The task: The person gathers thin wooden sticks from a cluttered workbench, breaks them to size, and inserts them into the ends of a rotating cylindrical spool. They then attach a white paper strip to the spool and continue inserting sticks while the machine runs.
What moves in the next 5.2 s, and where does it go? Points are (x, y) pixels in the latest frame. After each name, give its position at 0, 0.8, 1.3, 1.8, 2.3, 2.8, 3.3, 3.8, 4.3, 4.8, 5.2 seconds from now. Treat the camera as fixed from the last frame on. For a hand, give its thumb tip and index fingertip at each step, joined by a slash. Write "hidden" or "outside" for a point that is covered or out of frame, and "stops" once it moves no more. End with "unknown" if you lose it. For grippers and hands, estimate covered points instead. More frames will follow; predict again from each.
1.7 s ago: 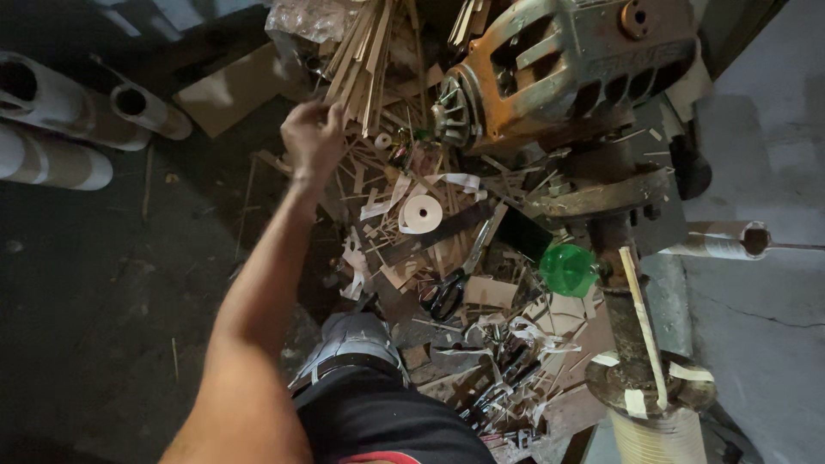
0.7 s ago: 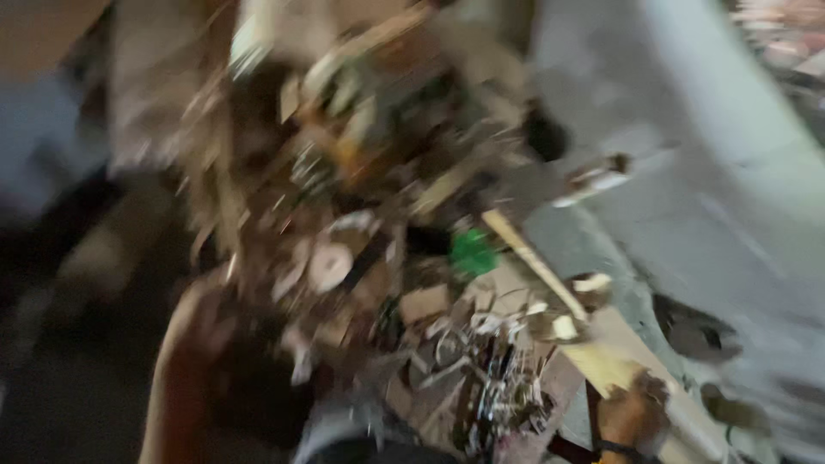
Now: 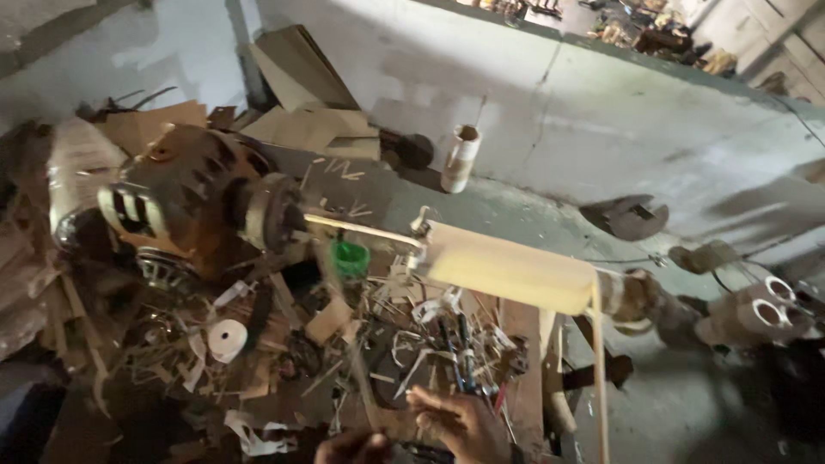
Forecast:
thin wooden sticks (small bunch): (346, 338) (392, 380) outside outside outside (344, 412) (256, 400) (218, 402) (323, 449) outside outside
thin flat wooden stick: hidden hidden hidden hidden hidden (67, 318) (132, 347) (191, 382) (257, 421) outside outside
left hand: (374, 434)/(376, 434) outside outside/(460, 463) outside (405, 442)/(402, 430) (104, 362)/(98, 371) (170, 390)/(178, 398) (245, 399)/(263, 397) (350, 448)/(353, 459) outside outside/(366, 455)
right hand: (429, 415)/(423, 393) outside/(477, 451) outside/(536, 415) (502, 455)/(510, 413) (446, 391)/(449, 374) (403, 336)/(404, 323) (303, 339)/(303, 323) (279, 377)/(264, 370) (371, 429)/(361, 425) (430, 419)/(423, 405) (414, 420)/(414, 395)

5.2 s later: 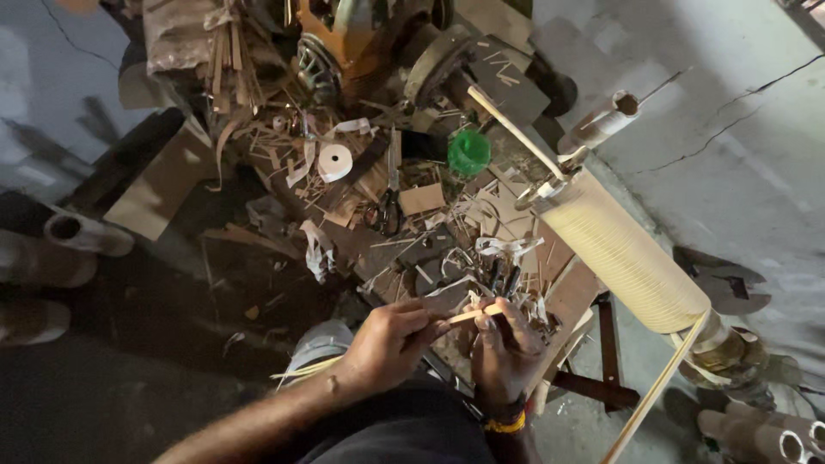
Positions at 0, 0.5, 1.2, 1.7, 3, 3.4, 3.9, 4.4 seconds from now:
thin wooden sticks (small bunch): (387, 344) (390, 333) (383, 303) (373, 268) (384, 267) (375, 261) (369, 258) (368, 255)
left hand: (444, 328)/(448, 318) (442, 317)/(441, 307) (419, 294)/(422, 295) (345, 196)/(341, 194) (198, 68)/(197, 72) (251, 93)/(239, 86) (221, 86)/(224, 74) (236, 72)/(233, 72)
right hand: (484, 318)/(495, 300) (466, 312)/(476, 291) (441, 284)/(459, 260) (456, 235)/(455, 224) (477, 230)/(487, 221) (464, 221)/(472, 212) (460, 216)/(468, 208) (458, 215)/(466, 205)

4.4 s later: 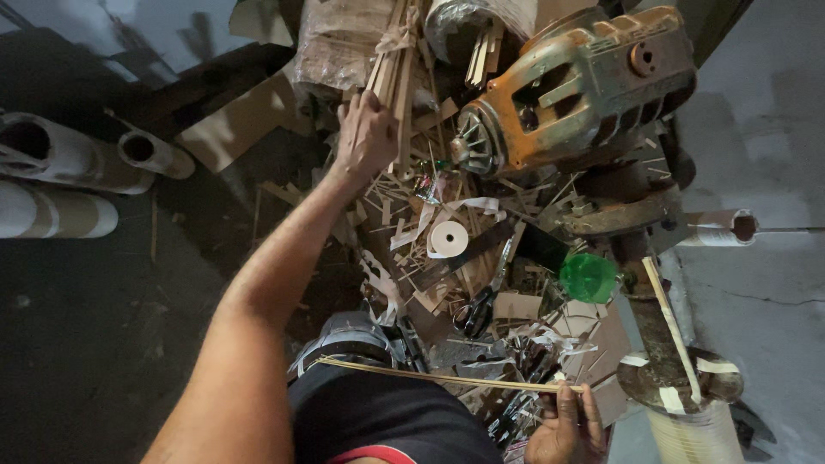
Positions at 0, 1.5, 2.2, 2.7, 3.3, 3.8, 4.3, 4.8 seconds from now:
thin wooden sticks (small bunch): (451, 379) (447, 372) (452, 374) (487, 400) outside outside outside outside
thin flat wooden stick: hidden (374, 102) (404, 147) (429, 307) (485, 446) outside outside outside
left hand: (390, 126)/(385, 123) (354, 159)/(359, 159) (400, 224)/(403, 212) (506, 395)/(505, 382) outside outside outside outside
right hand: (567, 395)/(579, 387) (557, 383)/(564, 372) (553, 395)/(566, 386) (547, 435)/(570, 431) outside outside outside outside

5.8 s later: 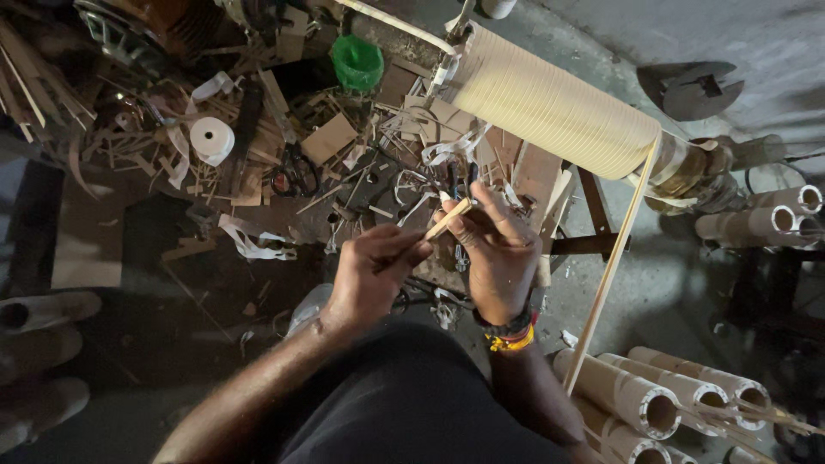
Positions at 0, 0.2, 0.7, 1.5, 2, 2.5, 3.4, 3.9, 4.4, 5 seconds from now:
thin wooden sticks (small bunch): (380, 273) (388, 273) (369, 286) (371, 282) (347, 266) (347, 243) (381, 221) (387, 221) (385, 236) (351, 243)
left hand: (425, 250)/(428, 234) (423, 248)/(425, 243) (424, 247)/(428, 230) (443, 265)/(440, 244) (406, 255)/(408, 229) (322, 275)/(330, 250) (264, 298)/(270, 284) (286, 291)/(288, 290) (318, 308)/(332, 283) (331, 229)/(367, 239)
right hand: (455, 223)/(472, 188) (451, 225)/(455, 203) (460, 224)/(469, 199) (481, 244)/(484, 218) (445, 222)/(448, 199) (452, 186)/(453, 173) (489, 161)/(490, 153) (491, 159)/(491, 154) (474, 169)/(471, 163) (417, 192)/(420, 177)

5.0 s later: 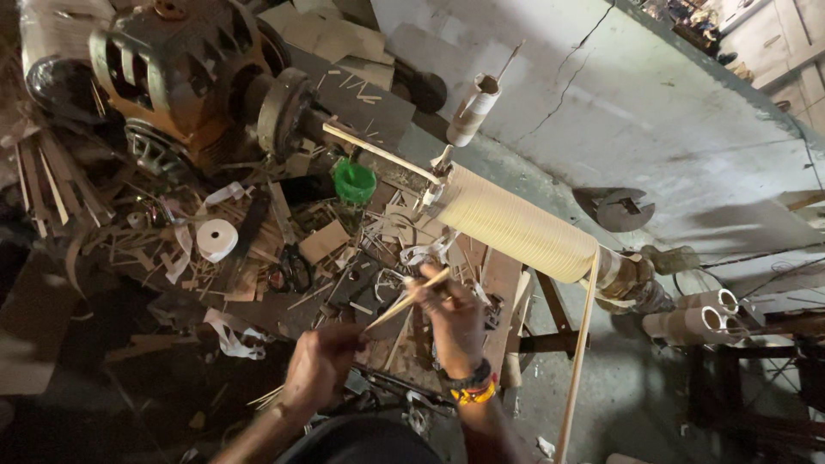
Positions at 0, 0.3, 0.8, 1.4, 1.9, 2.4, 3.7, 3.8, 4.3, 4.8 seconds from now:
thin wooden sticks (small bunch): (355, 338) (374, 300) (286, 255) (271, 255) (274, 255) (284, 254) (241, 343) (256, 362) (258, 374) (283, 381)
left hand: (335, 325)/(365, 335) (362, 317)/(369, 300) (313, 283)/(324, 271) (281, 269)/(291, 261) (277, 265)/(287, 254) (282, 260)/(291, 248) (327, 354)/(320, 343) (344, 358)/(342, 335) (337, 373)/(346, 351) (338, 351)/(341, 340)
right hand: (416, 293)/(417, 280) (373, 311)/(368, 293) (371, 334)/(366, 333) (369, 346)/(371, 346) (361, 344)/(358, 337) (367, 342)/(361, 339) (387, 339)/(378, 341) (387, 347)/(377, 343) (388, 348)/(384, 347) (393, 322)/(391, 318)

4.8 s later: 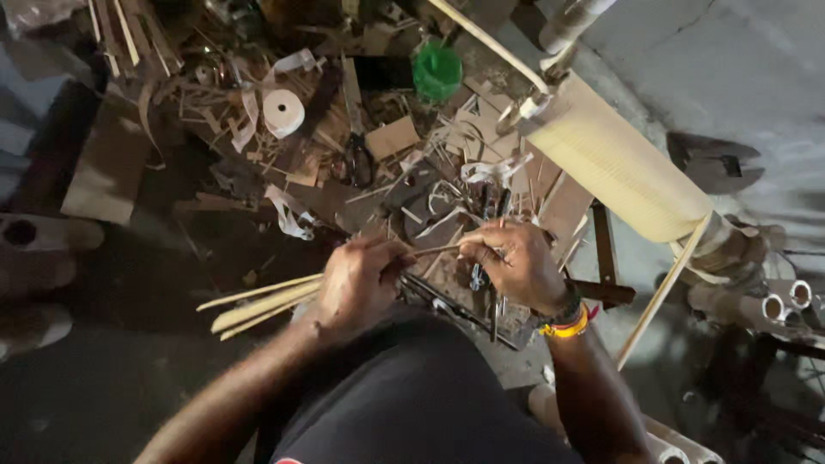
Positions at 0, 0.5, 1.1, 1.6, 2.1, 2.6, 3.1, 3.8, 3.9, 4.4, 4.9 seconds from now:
thin wooden sticks (small bunch): (342, 280) (354, 284) (354, 282) (366, 278) (346, 281) (309, 258) (285, 210) (336, 199) (348, 206) (395, 249) (432, 266)
left hand: (400, 263)/(405, 253) (399, 259)/(409, 250) (408, 256)/(412, 249) (430, 245)/(431, 232) (414, 247)/(420, 234) (371, 220)/(372, 212) (340, 186)/(347, 178) (367, 212)/(372, 193) (366, 222)/(371, 202) (390, 268)/(419, 240) (404, 279)/(421, 261)
right hand: (463, 246)/(461, 242) (468, 234)/(457, 231) (461, 232)/(457, 219) (464, 229)/(460, 217) (450, 233)/(447, 224) (424, 195)/(413, 192) (383, 184)/(379, 183) (460, 194)/(456, 193) (475, 201)/(469, 200) (520, 231)/(514, 231) (558, 249)/(550, 246)

